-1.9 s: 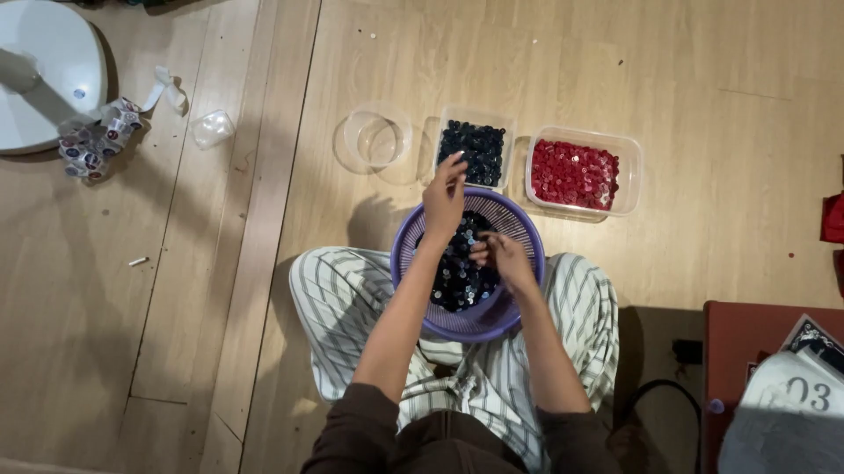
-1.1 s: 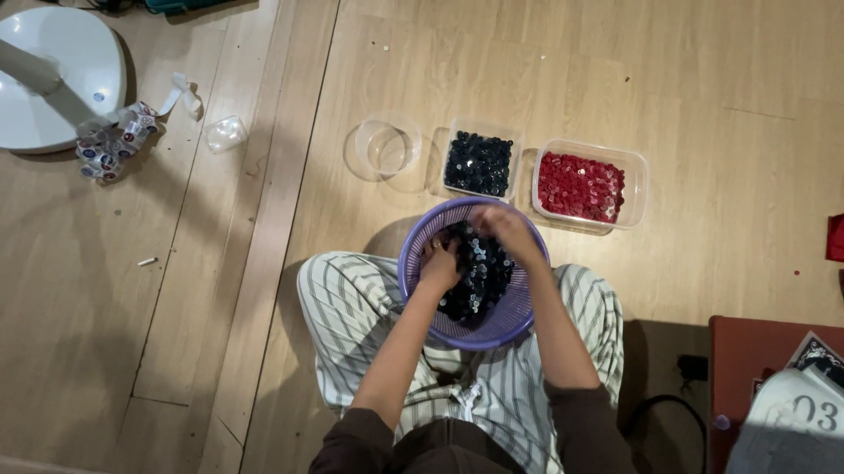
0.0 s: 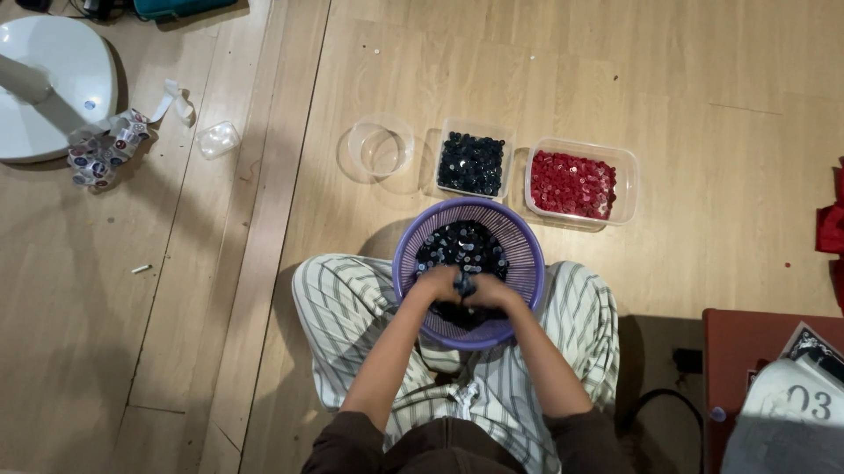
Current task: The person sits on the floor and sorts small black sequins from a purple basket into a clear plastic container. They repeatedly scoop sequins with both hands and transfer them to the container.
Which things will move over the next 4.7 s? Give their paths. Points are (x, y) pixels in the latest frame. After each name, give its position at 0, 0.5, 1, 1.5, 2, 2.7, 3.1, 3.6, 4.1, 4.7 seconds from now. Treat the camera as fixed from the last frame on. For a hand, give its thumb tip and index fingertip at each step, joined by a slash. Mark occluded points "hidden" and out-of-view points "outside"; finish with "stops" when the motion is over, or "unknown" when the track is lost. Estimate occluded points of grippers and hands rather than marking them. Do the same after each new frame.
handful of black sequins: (463, 282) (477, 249) (490, 256) (495, 260) (462, 263) (472, 261) (475, 256) (475, 255) (474, 250) (468, 239)
left hand: (461, 300)/(458, 278) (470, 246)/(461, 244) (462, 239)/(461, 240) (449, 234)/(449, 226) (435, 233)/(436, 229) (466, 258)/(476, 250) (469, 244)/(476, 244) (469, 248)/(469, 252) (468, 252)/(464, 250) (470, 225)/(468, 216)
right hand: (461, 305)/(466, 293) (488, 256)/(493, 243) (502, 248)/(496, 236) (503, 253)/(500, 238) (492, 265)/(496, 241) (492, 268)/(489, 247) (491, 265)/(489, 243) stops

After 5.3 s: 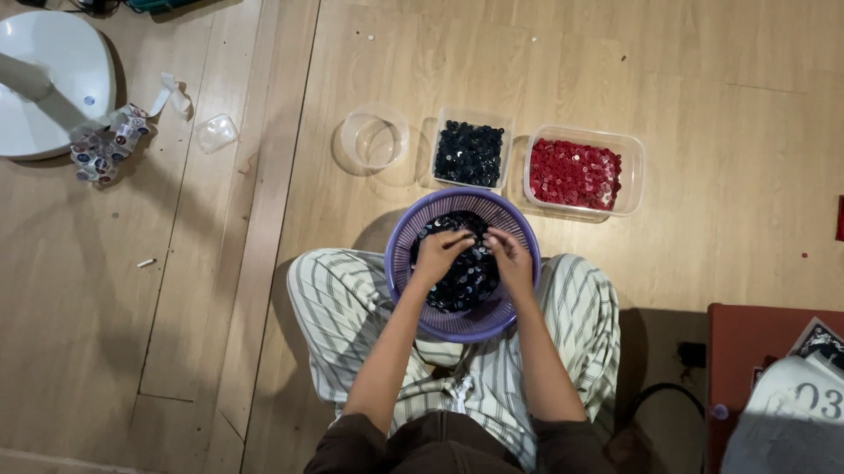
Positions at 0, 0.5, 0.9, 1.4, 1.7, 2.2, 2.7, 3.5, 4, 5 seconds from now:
handful of black sequins: (477, 240) (473, 249) (473, 245) (451, 170) (466, 263) (466, 263) (468, 286) (468, 242) (478, 255) (487, 255)
left hand: (473, 241)/(470, 229) (472, 248)/(470, 238) (467, 242)/(463, 233) (458, 171)/(450, 153) (452, 212)/(460, 194) (446, 295)/(464, 251) (461, 327)/(459, 273) (470, 260)/(456, 233) (461, 235)/(462, 227) (484, 265)/(485, 256)
right hand: (493, 238)/(489, 228) (478, 248)/(478, 242) (489, 242)/(487, 237) (493, 243)/(488, 235) (494, 240)/(490, 227) (477, 211)/(475, 196) (469, 307)/(473, 285) (466, 254)/(469, 243) (497, 242)/(487, 237) (496, 242)/(479, 231)

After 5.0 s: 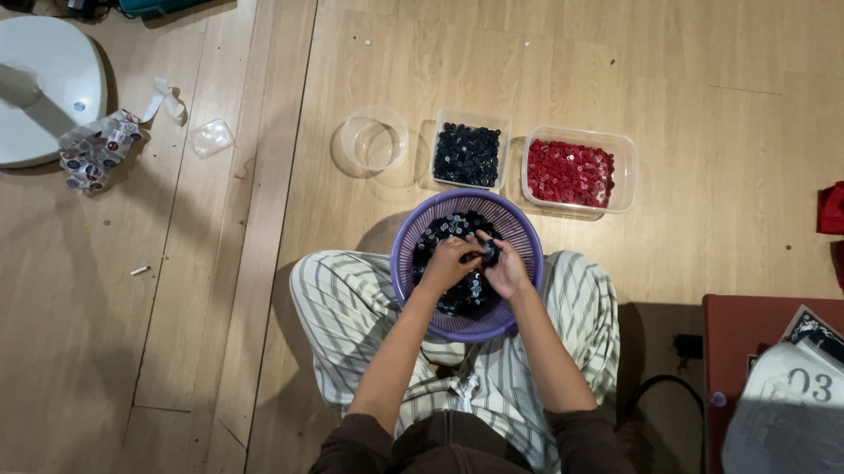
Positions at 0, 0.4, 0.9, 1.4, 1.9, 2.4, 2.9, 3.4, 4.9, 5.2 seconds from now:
handful of black sequins: (484, 252) (483, 253) (468, 249) (472, 250) (470, 245) (492, 168) (462, 261) (451, 261) (468, 253) (470, 252)
left hand: (481, 261)/(482, 252) (478, 247)/(476, 239) (454, 231)/(453, 225) (488, 187)/(474, 169) (456, 245)/(455, 232) (454, 247)/(458, 237) (453, 253)/(461, 242) (443, 291)/(443, 253) (447, 223)/(457, 231) (457, 223)/(454, 230)
right hand: (493, 238)/(476, 227) (491, 241)/(480, 231) (470, 251)/(465, 241) (478, 260)/(468, 238) (473, 255)/(471, 235) (487, 171)/(491, 142) (491, 166)/(489, 142) (454, 287)/(453, 253) (491, 240)/(481, 233) (490, 235)/(479, 235)

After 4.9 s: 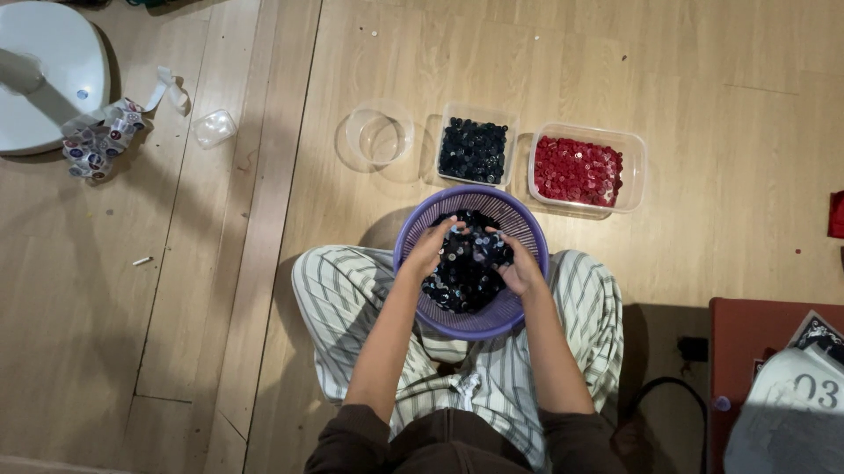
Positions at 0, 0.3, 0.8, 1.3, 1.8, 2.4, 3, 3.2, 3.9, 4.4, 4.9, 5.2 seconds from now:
handful of black sequins: (476, 246) (478, 245) (489, 247) (488, 248) (482, 244) (477, 240) (485, 243) (487, 244) (507, 172) (464, 255) (463, 288) (471, 249)
left hand: (456, 216)/(465, 223) (466, 215)/(462, 223) (482, 260)/(484, 237) (479, 244)/(482, 236) (469, 231)/(471, 220) (464, 228)/(464, 218) (482, 180)/(482, 170) (491, 170)/(486, 147) (464, 239)/(469, 226) (458, 269)/(461, 238) (458, 297)/(459, 283) (464, 247)/(460, 236)
right hand: (499, 233)/(489, 227) (499, 228)/(488, 228) (502, 231)/(489, 230) (494, 236)/(481, 225) (480, 257)/(482, 226) (479, 247)/(480, 227) (485, 245)/(483, 227) (493, 238)/(485, 224) (525, 165)/(505, 152) (468, 256)/(468, 240) (467, 310)/(470, 298) (480, 261)/(479, 253)

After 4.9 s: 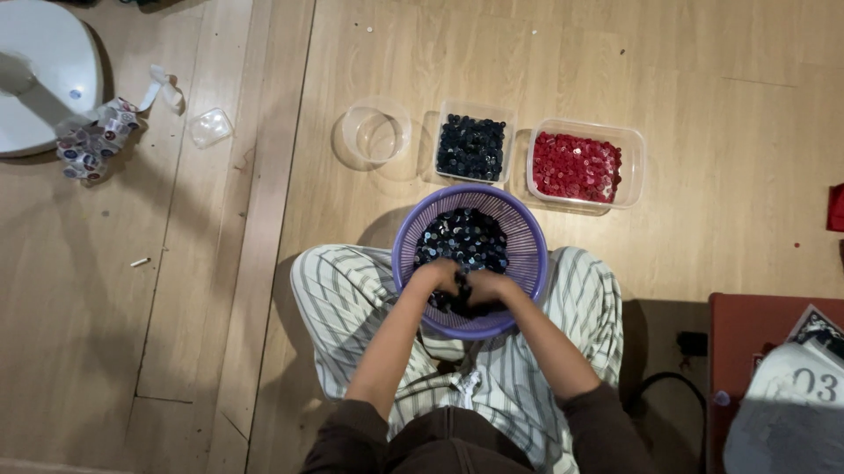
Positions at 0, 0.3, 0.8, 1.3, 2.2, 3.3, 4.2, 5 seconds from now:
handful of black sequins: (462, 284) (469, 246) (485, 252) (483, 251) (480, 253) (489, 251) (452, 295) (464, 245)
left hand: (457, 294)/(458, 279) (463, 244)/(458, 233) (476, 258)/(474, 236) (467, 243)/(467, 239) (478, 254)/(477, 245) (485, 195)/(482, 188) (442, 310)/(445, 292) (459, 242)/(462, 230)
right hand: (466, 307)/(469, 295) (479, 258)/(477, 250) (500, 242)/(486, 240) (498, 240)/(481, 233) (495, 245)/(476, 233) (492, 265)/(481, 235) (459, 313)/(456, 302) (470, 254)/(472, 235)

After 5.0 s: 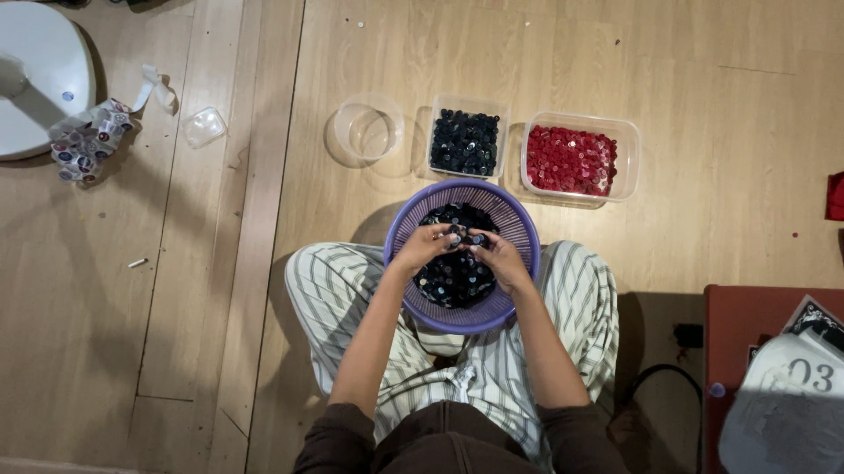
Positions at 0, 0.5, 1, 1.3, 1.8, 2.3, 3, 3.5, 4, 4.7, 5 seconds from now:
handful of black sequins: (463, 240) (461, 240) (461, 244) (460, 244) (462, 237) (460, 232) (459, 222) (450, 257) (450, 257) (447, 288) (451, 261)
left hand: (458, 237)/(460, 224) (453, 233)/(460, 228) (461, 249)/(466, 227) (464, 249)/(470, 228) (456, 236)/(465, 223) (456, 225)/(465, 220) (460, 220)/(471, 213) (456, 194)/(463, 179) (422, 254)/(422, 245) (443, 313)/(435, 298) (448, 287)/(447, 276)
right hand: (469, 249)/(471, 229) (463, 246)/(468, 227) (470, 240)/(467, 227) (469, 241)/(467, 232) (477, 234)/(474, 228) (477, 233)/(474, 226) (477, 233)/(473, 227) (475, 234)/(473, 227) (445, 216)/(447, 207) (442, 310)/(448, 299) (449, 279)/(457, 268)

